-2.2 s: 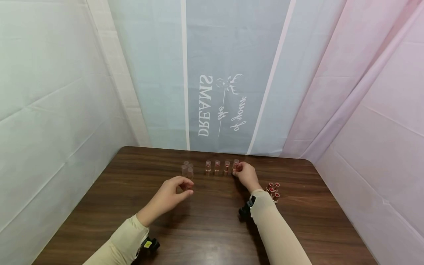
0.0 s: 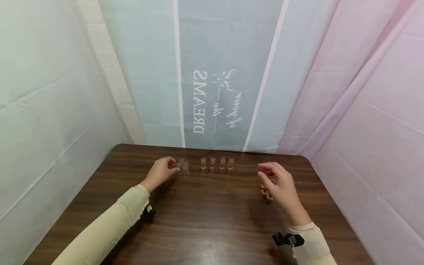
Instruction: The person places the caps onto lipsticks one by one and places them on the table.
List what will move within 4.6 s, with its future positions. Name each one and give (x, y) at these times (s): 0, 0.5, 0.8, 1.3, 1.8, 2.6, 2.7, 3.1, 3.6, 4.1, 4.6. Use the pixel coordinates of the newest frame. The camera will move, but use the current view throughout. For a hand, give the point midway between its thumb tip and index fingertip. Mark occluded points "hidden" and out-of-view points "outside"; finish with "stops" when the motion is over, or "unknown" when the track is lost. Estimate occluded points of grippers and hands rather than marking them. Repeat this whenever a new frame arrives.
rose-gold lipstick: (270, 197) (270, 197) (270, 197) (271, 195) (271, 195) (279, 185) (276, 179) (246, 172) (231, 176) (226, 180) (221, 182)
clear lipstick cap: (179, 166) (181, 166) (181, 168) (181, 169) (180, 169) (180, 169) (180, 169) (180, 170) (180, 169) (183, 166) (205, 167)
left hand: (179, 167) (183, 168) (183, 172) (183, 176) (182, 176) (182, 177) (182, 177) (182, 177) (182, 177) (187, 170) (207, 166)
right hand: (262, 172) (264, 172) (271, 172) (277, 201) (274, 203) (280, 191) (277, 187) (248, 179) (233, 184) (227, 186) (223, 190)

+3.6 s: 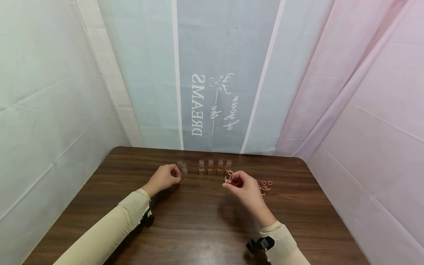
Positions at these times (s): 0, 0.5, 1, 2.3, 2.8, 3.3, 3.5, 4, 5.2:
rose-gold lipstick: (229, 177) (224, 180) (219, 183) (216, 188) (214, 190) (219, 185) (219, 185) (219, 187) (201, 178)
clear lipstick cap: (179, 171) (181, 167) (202, 168) (216, 180) (213, 183) (219, 177) (220, 178) (220, 180) (201, 172)
left hand: (181, 179) (185, 171) (205, 167) (219, 183) (215, 187) (198, 192) (194, 192) (190, 191) (186, 187)
right hand: (230, 185) (225, 187) (221, 191) (217, 193) (216, 195) (220, 191) (220, 191) (220, 193) (202, 181)

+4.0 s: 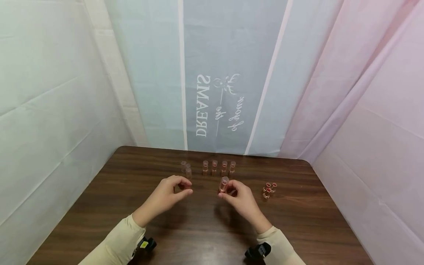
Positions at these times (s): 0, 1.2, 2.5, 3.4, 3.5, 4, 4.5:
rose-gold lipstick: (223, 188) (205, 178) stops
clear lipstick cap: (225, 181) (205, 173) stops
left hand: (194, 192) (190, 187) (189, 187) (188, 178) (187, 174) (189, 172) (191, 173)
right hand: (224, 194) (206, 182) (231, 179) (257, 173) (260, 172) (278, 173) (278, 189)

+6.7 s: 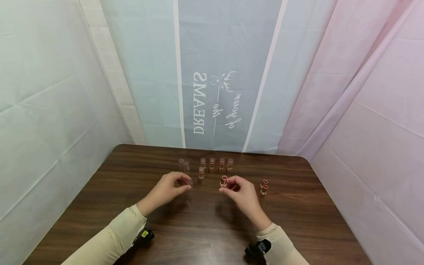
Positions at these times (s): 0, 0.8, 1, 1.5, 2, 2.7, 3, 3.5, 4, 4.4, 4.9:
rose-gold lipstick: (223, 182) (217, 190) (216, 190) (217, 190) (214, 193) (220, 187) (221, 185) (213, 173) (212, 175) stops
clear lipstick cap: (190, 183) (216, 176) (217, 178) (217, 181) (215, 185) (220, 180) (223, 178) (215, 168) (213, 169) stops
left hand: (193, 187) (218, 177) (220, 179) (221, 185) (218, 189) (194, 191) (190, 189) (188, 188) (188, 189) (187, 188) (189, 191)
right hand: (225, 189) (218, 197) (218, 197) (218, 196) (216, 199) (221, 194) (222, 190) (215, 177) (214, 179) (213, 181) (223, 172)

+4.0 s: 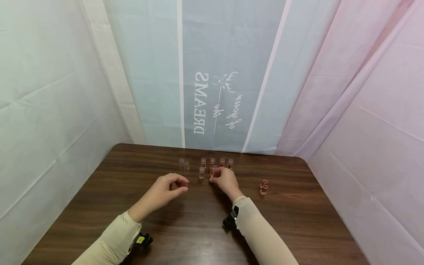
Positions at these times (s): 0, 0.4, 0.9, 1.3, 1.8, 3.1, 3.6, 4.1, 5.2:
rose-gold lipstick: (264, 190) (264, 190) (264, 190) (264, 190) (264, 190) (264, 190) (264, 191) (266, 190) (231, 175)
clear lipstick cap: (182, 163) (182, 163) (182, 163) (182, 163) (182, 163) (176, 165) (177, 165) (185, 168) (191, 177)
left hand: (190, 188) (189, 188) (191, 191) (192, 192) (189, 188) (178, 164) (179, 165) (186, 169) (193, 178)
right hand: (215, 179) (214, 180) (224, 172) (236, 178) (243, 179) (275, 178) (267, 196) (270, 197) (232, 182)

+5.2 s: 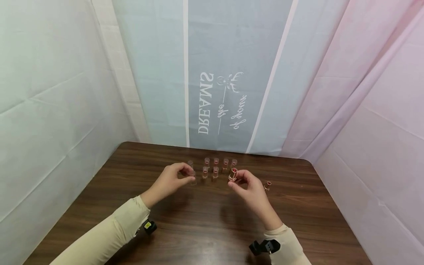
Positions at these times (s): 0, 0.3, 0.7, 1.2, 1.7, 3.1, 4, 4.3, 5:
rose-gold lipstick: (233, 175) (229, 176) (225, 176) (221, 180) (220, 182) (228, 177) (233, 176) (232, 173) (226, 175)
clear lipstick cap: (193, 177) (199, 175) (207, 163) (219, 165) (220, 172) (229, 169) (236, 171) (235, 168) (227, 170)
left hand: (196, 178) (201, 176) (208, 163) (221, 166) (224, 173) (216, 184) (202, 192) (200, 191) (198, 189)
right hand: (234, 183) (231, 183) (227, 184) (224, 187) (222, 188) (229, 184) (234, 183) (232, 178) (228, 179)

